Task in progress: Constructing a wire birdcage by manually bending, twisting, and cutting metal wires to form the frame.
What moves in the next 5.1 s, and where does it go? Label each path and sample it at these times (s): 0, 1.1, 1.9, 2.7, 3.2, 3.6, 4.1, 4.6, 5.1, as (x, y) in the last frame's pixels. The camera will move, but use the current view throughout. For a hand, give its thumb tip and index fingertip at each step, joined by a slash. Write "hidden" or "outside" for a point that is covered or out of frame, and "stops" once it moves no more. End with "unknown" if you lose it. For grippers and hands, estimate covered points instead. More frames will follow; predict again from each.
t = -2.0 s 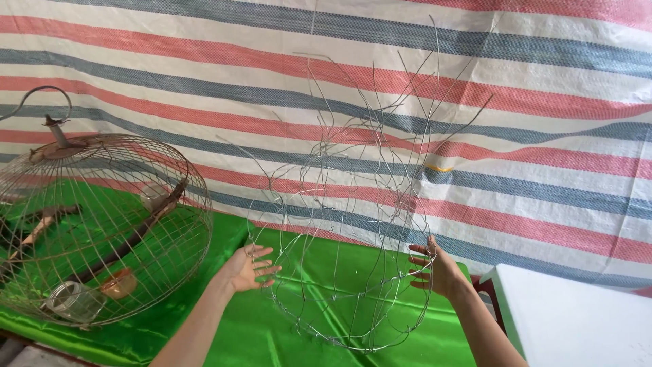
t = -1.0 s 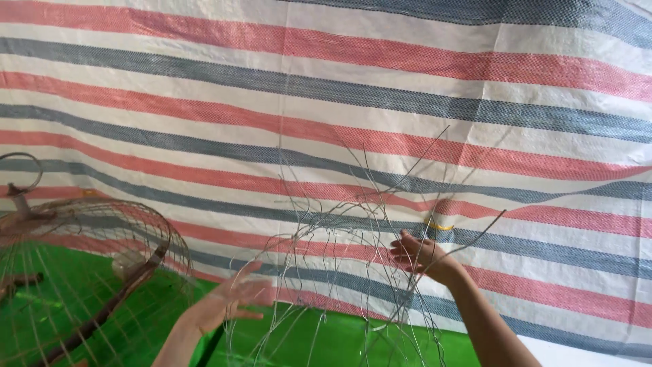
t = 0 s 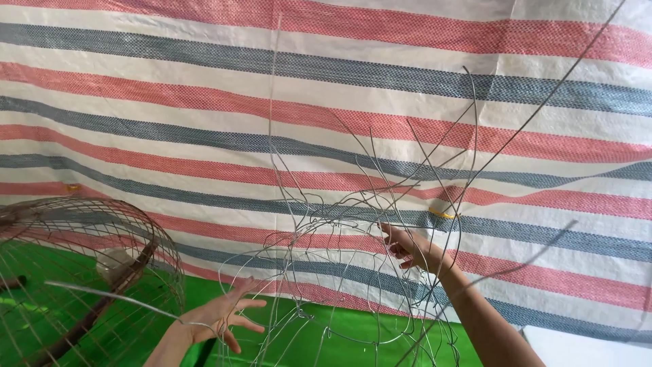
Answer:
left hand: (248, 280)/(259, 288) (253, 287)/(263, 283) (256, 285)/(263, 292) (258, 287)/(265, 292) (262, 282)/(266, 290) (265, 281)/(267, 287) (266, 281)/(269, 289) (224, 269)/(249, 276) (230, 297)/(265, 322)
right hand: (382, 224)/(387, 246) (387, 221)/(392, 242) (385, 229)/(394, 242) (383, 226)/(379, 233) (381, 224)/(373, 240) (381, 224)/(381, 243) (383, 235)/(381, 242) (412, 251)/(400, 255) (420, 257)/(396, 272)

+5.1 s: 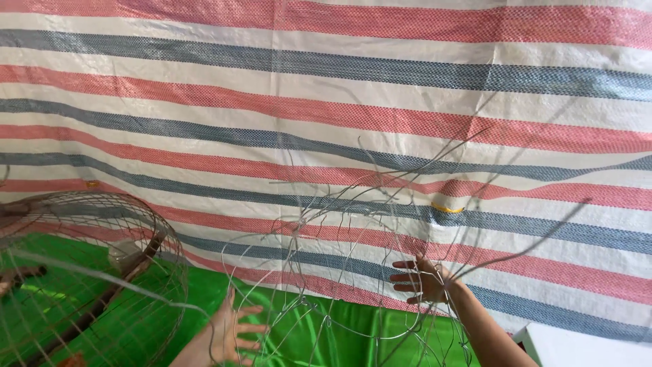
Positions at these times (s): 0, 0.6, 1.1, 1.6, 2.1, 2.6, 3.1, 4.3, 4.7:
unfinished silver wire cage frame: (341, 291) (368, 307) (334, 335) (321, 337) (339, 361) (319, 334) (311, 338) outside (320, 353)
left hand: (228, 286)/(262, 311) (248, 268)/(273, 310) (243, 255)/(251, 284) (155, 264)/(175, 266) outside (482, 320)/(475, 312) (452, 322)/(442, 307) outside outside
right hand: (417, 251)/(393, 266) (479, 279)/(446, 300) (472, 349)/outside (452, 355)/(442, 350) (447, 338)/(426, 325) (438, 366)/outside (434, 342)/(430, 364) (454, 353)/(449, 322) (438, 318)/(436, 297)

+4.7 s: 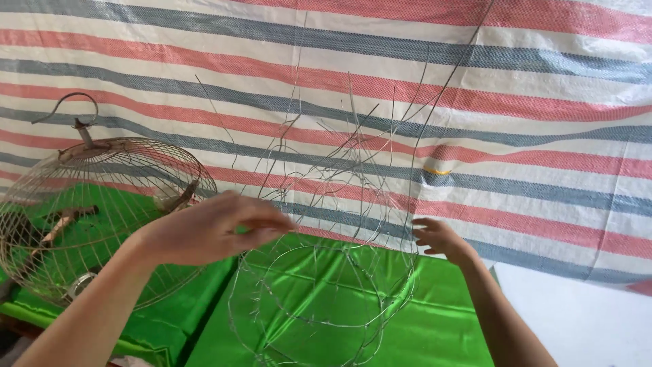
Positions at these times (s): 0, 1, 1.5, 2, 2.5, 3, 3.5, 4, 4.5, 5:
unfinished silver wire cage frame: (324, 255) (313, 259) (315, 257) (319, 257) (320, 258) (316, 255) (309, 255) (316, 257) stops
left hand: (270, 233)/(287, 237) (237, 236)/(240, 237) (233, 238)/(239, 239) (238, 242)/(238, 239) (236, 230)/(223, 226) (236, 219)/(232, 208) (213, 215)/(206, 202) (257, 214)/(269, 213) (268, 207)/(275, 217) (279, 202)/(265, 205)
right hand: (409, 228)/(411, 219) (407, 237)/(403, 228) (407, 242)/(402, 227) (401, 247)/(403, 221) (407, 221)/(412, 200) (392, 214)/(393, 188) (390, 218)/(392, 187) (388, 213)/(390, 187) (384, 217)/(386, 190) (380, 214)/(385, 189)

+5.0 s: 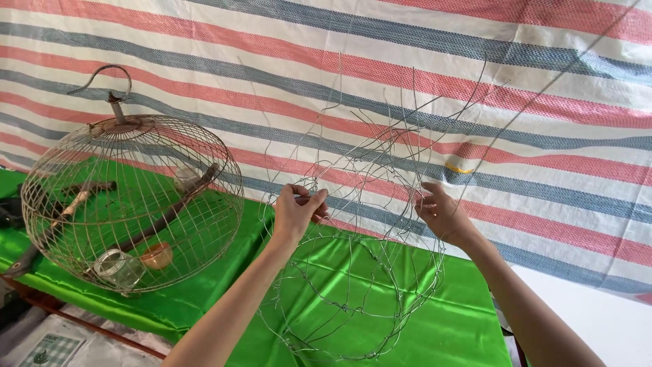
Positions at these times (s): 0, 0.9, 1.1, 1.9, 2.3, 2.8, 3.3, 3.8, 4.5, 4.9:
unfinished silver wire cage frame: (351, 250) (353, 249) (355, 250) (351, 250) (350, 252) (350, 240) (349, 234) (350, 238) (353, 245) (355, 245)
right hand: (417, 210)/(422, 185) (440, 217)/(418, 209) (432, 209)/(416, 211) (456, 215)/(425, 182) (411, 200)/(413, 184) (406, 175)/(401, 175) (398, 169)/(401, 172) (424, 186)/(420, 176) (428, 217)/(411, 224) (431, 242)/(421, 205)

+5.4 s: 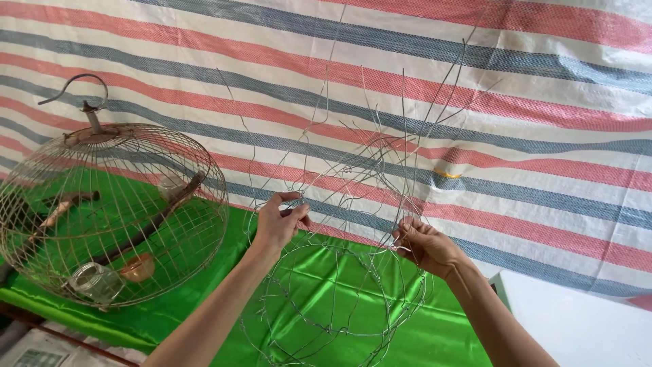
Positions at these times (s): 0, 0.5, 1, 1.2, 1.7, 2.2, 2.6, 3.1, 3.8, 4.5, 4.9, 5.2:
unfinished silver wire cage frame: (338, 258) (338, 259) (335, 260) (337, 263) (336, 262) (338, 261) (338, 260) (341, 262) (339, 261) (347, 270) (343, 268) (347, 264)
left hand: (306, 208)/(297, 198) (303, 206)/(299, 197) (302, 207)/(297, 197) (303, 208)/(299, 197) (304, 206)/(299, 197) (302, 206)/(297, 196) (303, 207)/(299, 197) (305, 206)/(299, 196) (297, 196)/(299, 196) (421, 271)/(433, 267) (431, 265)/(441, 253) (437, 255)/(431, 266)
right hand: (408, 225)/(400, 224) (403, 228)/(403, 230) (402, 230)/(405, 233) (399, 233)/(403, 234) (402, 231)/(407, 232) (404, 229)/(409, 230) (401, 229)/(406, 230) (397, 231)/(404, 231) (422, 238)/(420, 254) (434, 274)/(428, 264) (435, 279)/(435, 292) (429, 279)/(429, 297)

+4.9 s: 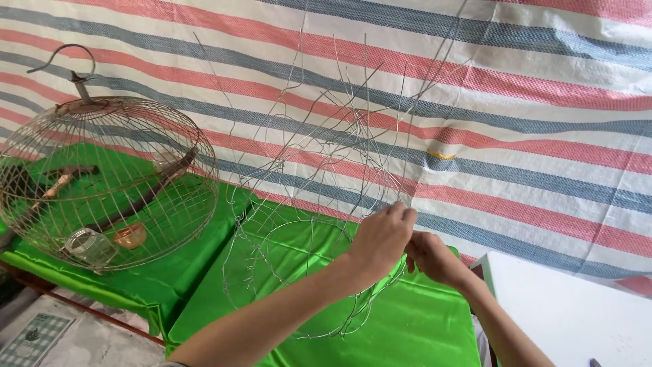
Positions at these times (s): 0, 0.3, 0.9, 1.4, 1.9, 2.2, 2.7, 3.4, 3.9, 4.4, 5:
unfinished silver wire cage frame: (314, 234) (319, 231) (318, 231) (316, 230) (317, 234) (311, 228) (307, 220) (317, 230) (317, 230) (310, 227) (313, 227)
left hand: (395, 232)/(405, 220) (402, 223)/(397, 234) (409, 237)/(395, 233) (412, 233)/(407, 232) (400, 245)/(404, 233) (415, 260)/(400, 231) (402, 250)/(409, 244) (408, 258)/(417, 259) (410, 250)/(422, 257) (399, 247)/(412, 246) (404, 259)/(402, 242)
right hand: (405, 249)/(405, 262) (399, 249)/(398, 265) (397, 242)/(392, 259) (397, 246)/(391, 253) (410, 225)/(407, 222) (407, 209)/(405, 221) (400, 234)/(396, 225) (421, 244)/(424, 256) (421, 255)/(417, 247) (419, 243)/(388, 221) (404, 229)/(394, 233)

